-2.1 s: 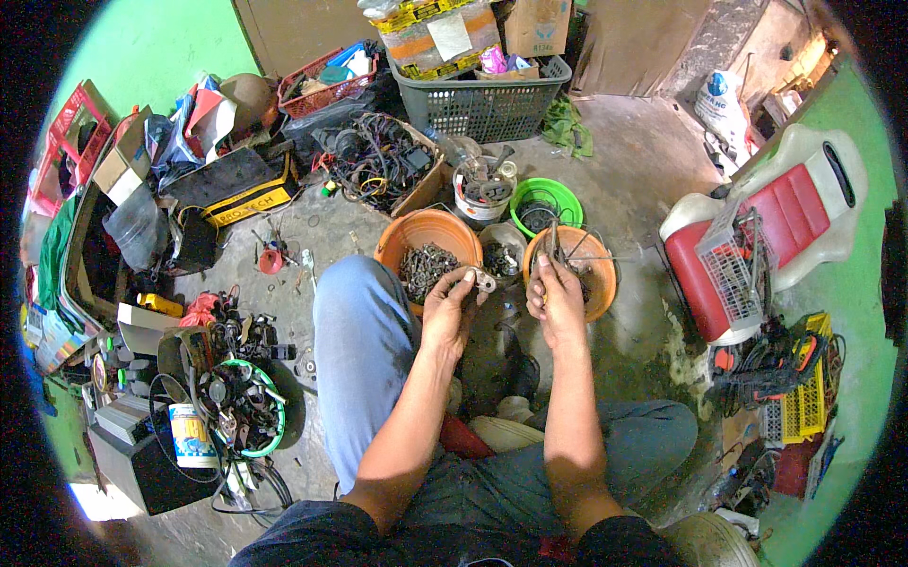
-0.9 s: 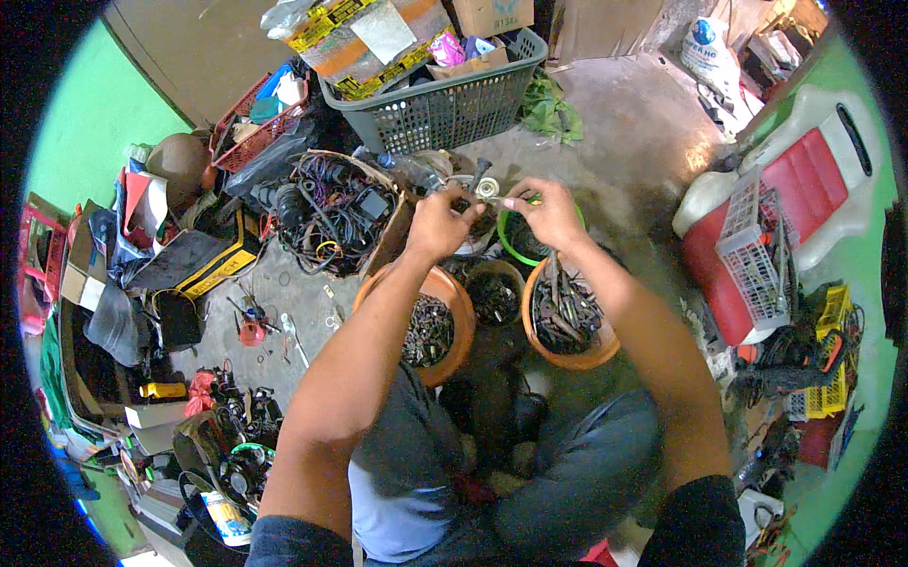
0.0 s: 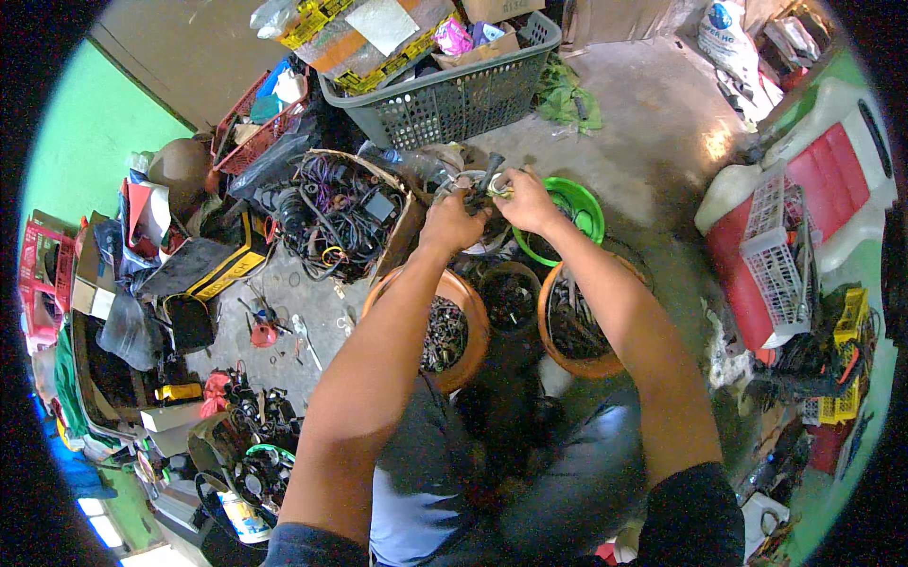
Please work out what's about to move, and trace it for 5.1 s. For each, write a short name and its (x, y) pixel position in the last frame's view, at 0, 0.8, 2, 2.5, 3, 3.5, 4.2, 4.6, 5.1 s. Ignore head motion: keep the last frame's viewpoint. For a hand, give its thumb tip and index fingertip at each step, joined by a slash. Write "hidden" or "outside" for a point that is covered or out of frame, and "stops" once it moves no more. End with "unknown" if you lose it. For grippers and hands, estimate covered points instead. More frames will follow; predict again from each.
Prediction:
small yellow part: hidden (532, 175) (563, 193) (456, 186) (448, 213) hidden hidden hidden hidden
left hand: (488, 213)/(467, 189) (567, 271)/(538, 254) (596, 238)/(599, 199) (450, 182)/(453, 190) (444, 200)/(434, 215) (458, 195)/(454, 195) (484, 200)/(472, 205) (573, 300)/(541, 264) (569, 322)/(521, 300)
right hand: (496, 197)/(501, 187) (549, 196)/(538, 187) (664, 224)/(656, 212) (542, 180)/(542, 182) (491, 195)/(491, 195) (470, 198)/(468, 192) (520, 214)/(522, 200) (628, 295)/(635, 261) (616, 336)/(620, 319)

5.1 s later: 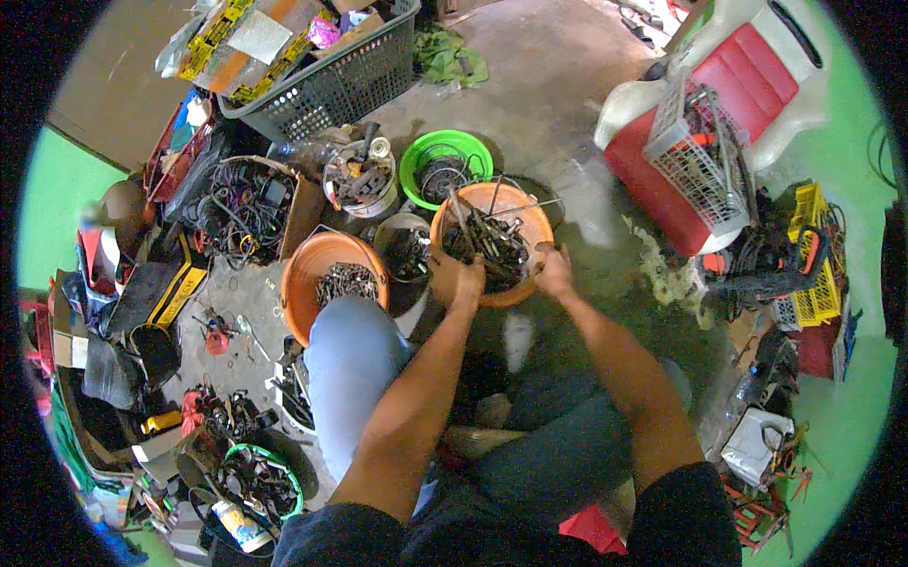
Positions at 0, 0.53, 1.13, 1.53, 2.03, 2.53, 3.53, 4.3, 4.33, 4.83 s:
orange bucket of metal rods: (491, 244) (545, 226) stops
orange bucket of bolts: (335, 285) (335, 285) (335, 285) (335, 285) (334, 294) (290, 302) (283, 309) stops
small grey pot of hardware: (404, 249) (404, 249) (411, 250) (456, 285) (476, 294) stops
bunch of small scrap parts: hidden hidden hidden hidden (348, 243) (348, 243) (348, 243) (348, 212) (349, 213) (352, 235)
left hand: (477, 259)/(425, 248) (523, 243)/(484, 224) (423, 296)/(393, 274) (438, 301)/(425, 290) (385, 321)/(377, 324) (317, 338)/(302, 342) (347, 271)/(352, 271) (374, 249)/(375, 238) (374, 250)/(376, 239) (362, 281)/(363, 271)
right hand: (536, 267)/(537, 250) (586, 234)/(594, 228) (447, 279)/(439, 271) (487, 302)/(489, 301) (382, 289)/(397, 253) (328, 314)/(342, 278) (427, 217)/(443, 214) (411, 237)/(413, 219) (410, 237)/(413, 220) (416, 259)/(422, 246)

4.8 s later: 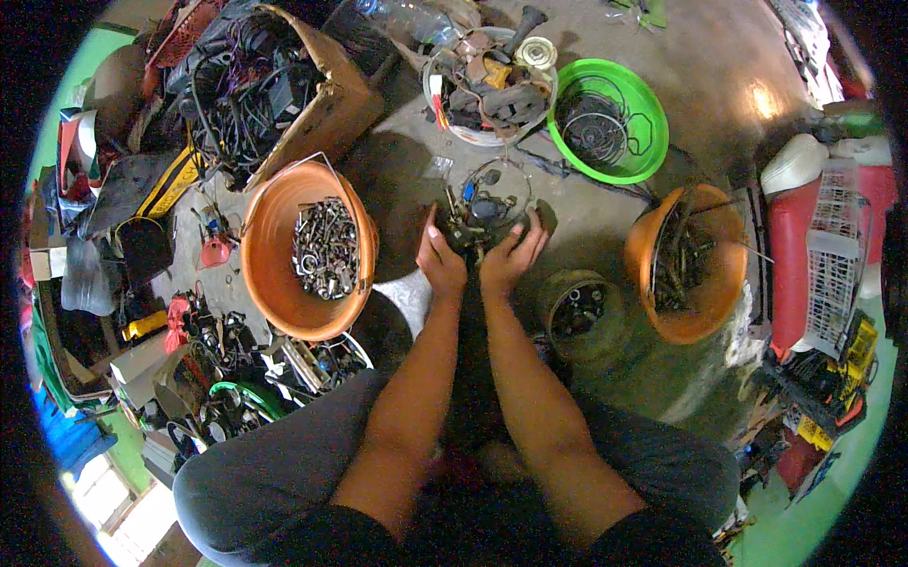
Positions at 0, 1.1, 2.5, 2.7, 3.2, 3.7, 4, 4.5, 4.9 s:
bunch of small scrap parts: (482, 215) (450, 178) outside hidden hidden hidden hidden hidden hidden
round metal valve with spring: hidden hidden (483, 270) (514, 330) (581, 515) (710, 371) (747, 282) (704, 221) (678, 235)
left hand: (432, 226)/(434, 209) (449, 201)/(461, 179) (404, 201)/(434, 162) (411, 234)/(448, 172) (375, 314)/(661, 197) (645, 201)/(745, 151) (671, 112)/(739, 73) (628, 77)/(700, 37) (598, 84)/(691, 29)
right hand: (519, 224)/(531, 207) (494, 199)/(484, 183) (526, 189)/(484, 181) (599, 244)/(523, 228) unknown

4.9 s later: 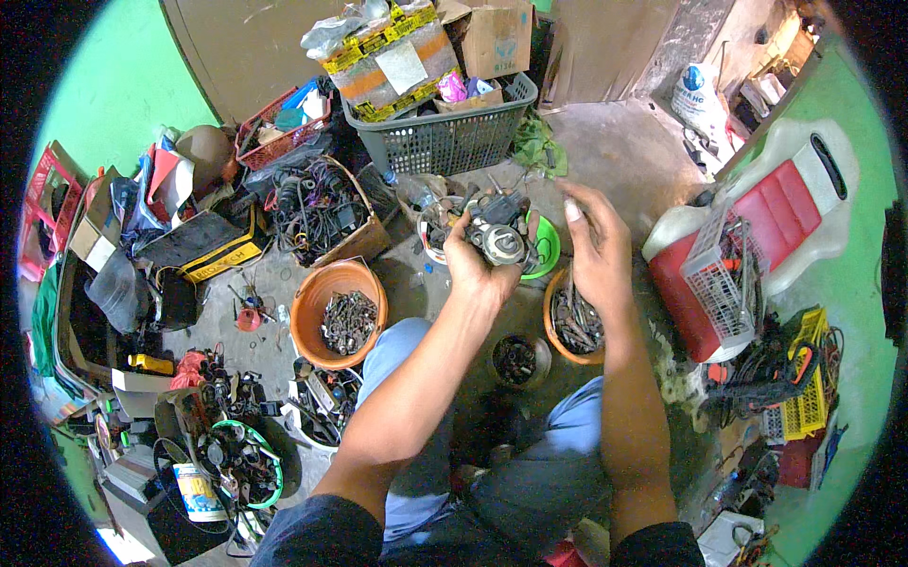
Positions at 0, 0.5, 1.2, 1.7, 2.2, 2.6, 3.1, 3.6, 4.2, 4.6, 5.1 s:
bunch of small scrap parts: (495, 221) (497, 229) (493, 230) (518, 240) (528, 248) (522, 246) (494, 242) (455, 238) (505, 243) (533, 240) (518, 231)
round metal valve with spring: (504, 245) (501, 255) (496, 256) (513, 266) (520, 274) (515, 273) (492, 271) (454, 267) (499, 272) (531, 266) (518, 258)
short metal fitting: hidden hidden (590, 218) (637, 265) (636, 279) (626, 274) (583, 289) (523, 257) hidden hidden hidden
left hand: (471, 209)/(494, 188) (477, 220)/(501, 202) (470, 217)/(500, 203) (499, 228)/(526, 212) (508, 235)/(536, 221) (503, 233)/(532, 218) (473, 230)/(504, 215) (434, 230)/(464, 212) (484, 234)/(515, 219) (516, 232)/(541, 219) (499, 227)/(526, 210)
right hand: (566, 210)/(561, 187) (530, 233)/(536, 216) (581, 227)/(600, 205) (624, 275)/(643, 268) (656, 270)/(640, 257) (645, 270)/(631, 269) (609, 248)/(581, 285) (544, 259)/(530, 243) (606, 288)/(608, 285) (582, 293)/(584, 288) (550, 283)/(551, 282)

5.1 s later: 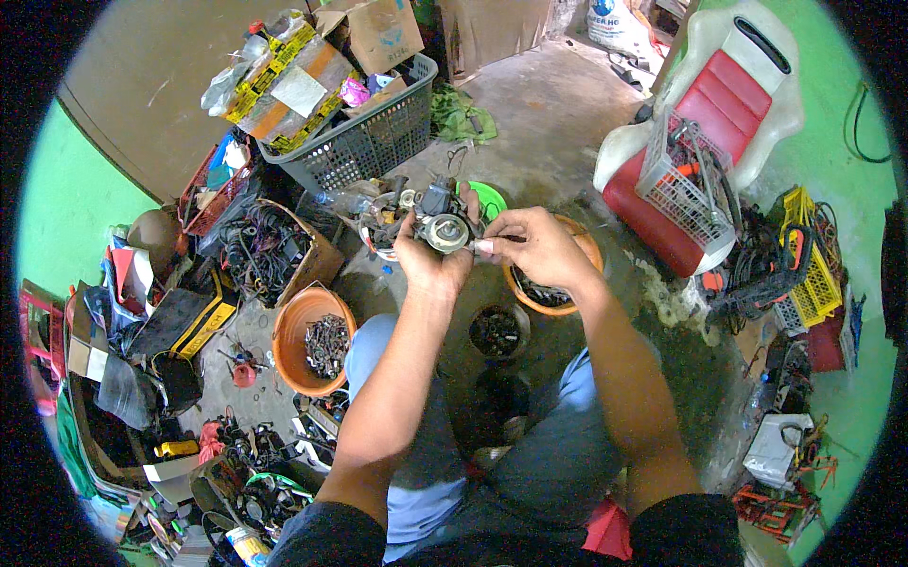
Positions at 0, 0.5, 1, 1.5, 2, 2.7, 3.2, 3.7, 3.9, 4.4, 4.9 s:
bunch of small scrap parts: (438, 207) (412, 210) (414, 211) (432, 218) (457, 225) (479, 236) (492, 245) (480, 237) (477, 235) (466, 229) (464, 221)
round metal valve with spring: (447, 232) (423, 236) (421, 241) (438, 248) (456, 259) (467, 275) (474, 285) (466, 277) (463, 275) (458, 267) (466, 260)
thin metal rod: hidden hidden hidden hidden hidden hidden (517, 213) (538, 199) (576, 187) hidden hidden
left hand: (418, 209)/(440, 184) (393, 213)/(412, 186) (392, 211)/(412, 184) (411, 213)/(431, 185) (434, 215)/(461, 196) (460, 223)/(495, 214) (471, 228)/(512, 229) (463, 224)/(501, 218) (459, 224)/(493, 214) (445, 222)/(479, 206) (441, 216)/(467, 198)
right hand: (482, 247)/(486, 246) (489, 229)/(482, 252) (489, 251)/(489, 260) (535, 233)/(541, 224) (530, 200)/(530, 197) (550, 196)/(527, 186) (523, 209)/(521, 211) (558, 175)/(552, 177) (588, 167)/(579, 166) (575, 176)/(578, 180) (565, 218)/(569, 215)

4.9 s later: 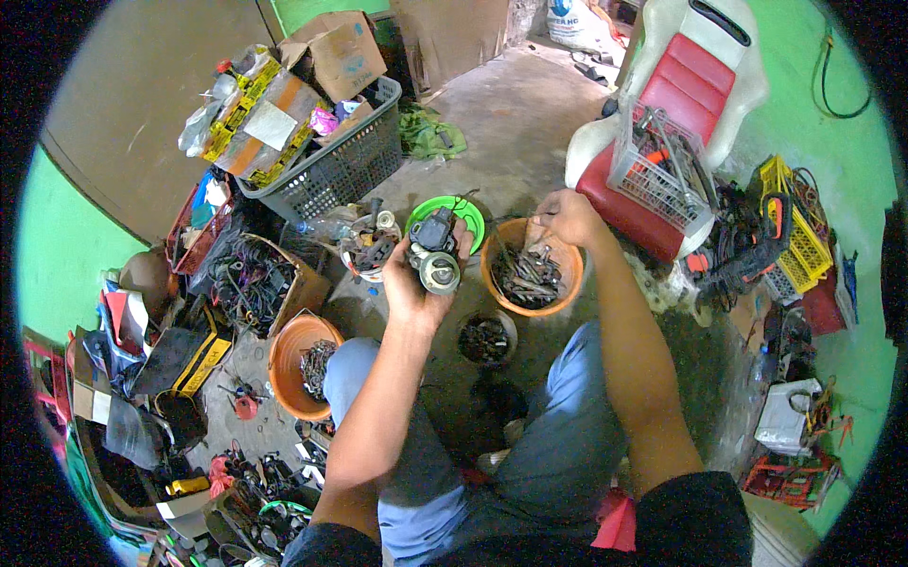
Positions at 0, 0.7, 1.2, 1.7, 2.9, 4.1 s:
bunch of small scrap parts: (434, 235) (421, 236) (417, 236) (389, 246) (209, 407) (223, 465)
round metal valve with spring: (440, 272) (438, 260) (438, 249) (456, 222) (173, 366) (172, 377)
left hand: (412, 233)/(435, 213) (399, 240)/(422, 216) (395, 236)/(420, 213) (363, 247)/(379, 223) (195, 418)/(192, 389) (214, 478)/(205, 453)
right hand: (536, 221)/(540, 217) (437, 281)/(437, 247) (451, 238)/(443, 226) (465, 191)/(448, 211) (176, 362)/(181, 340) (165, 361)/(174, 357)

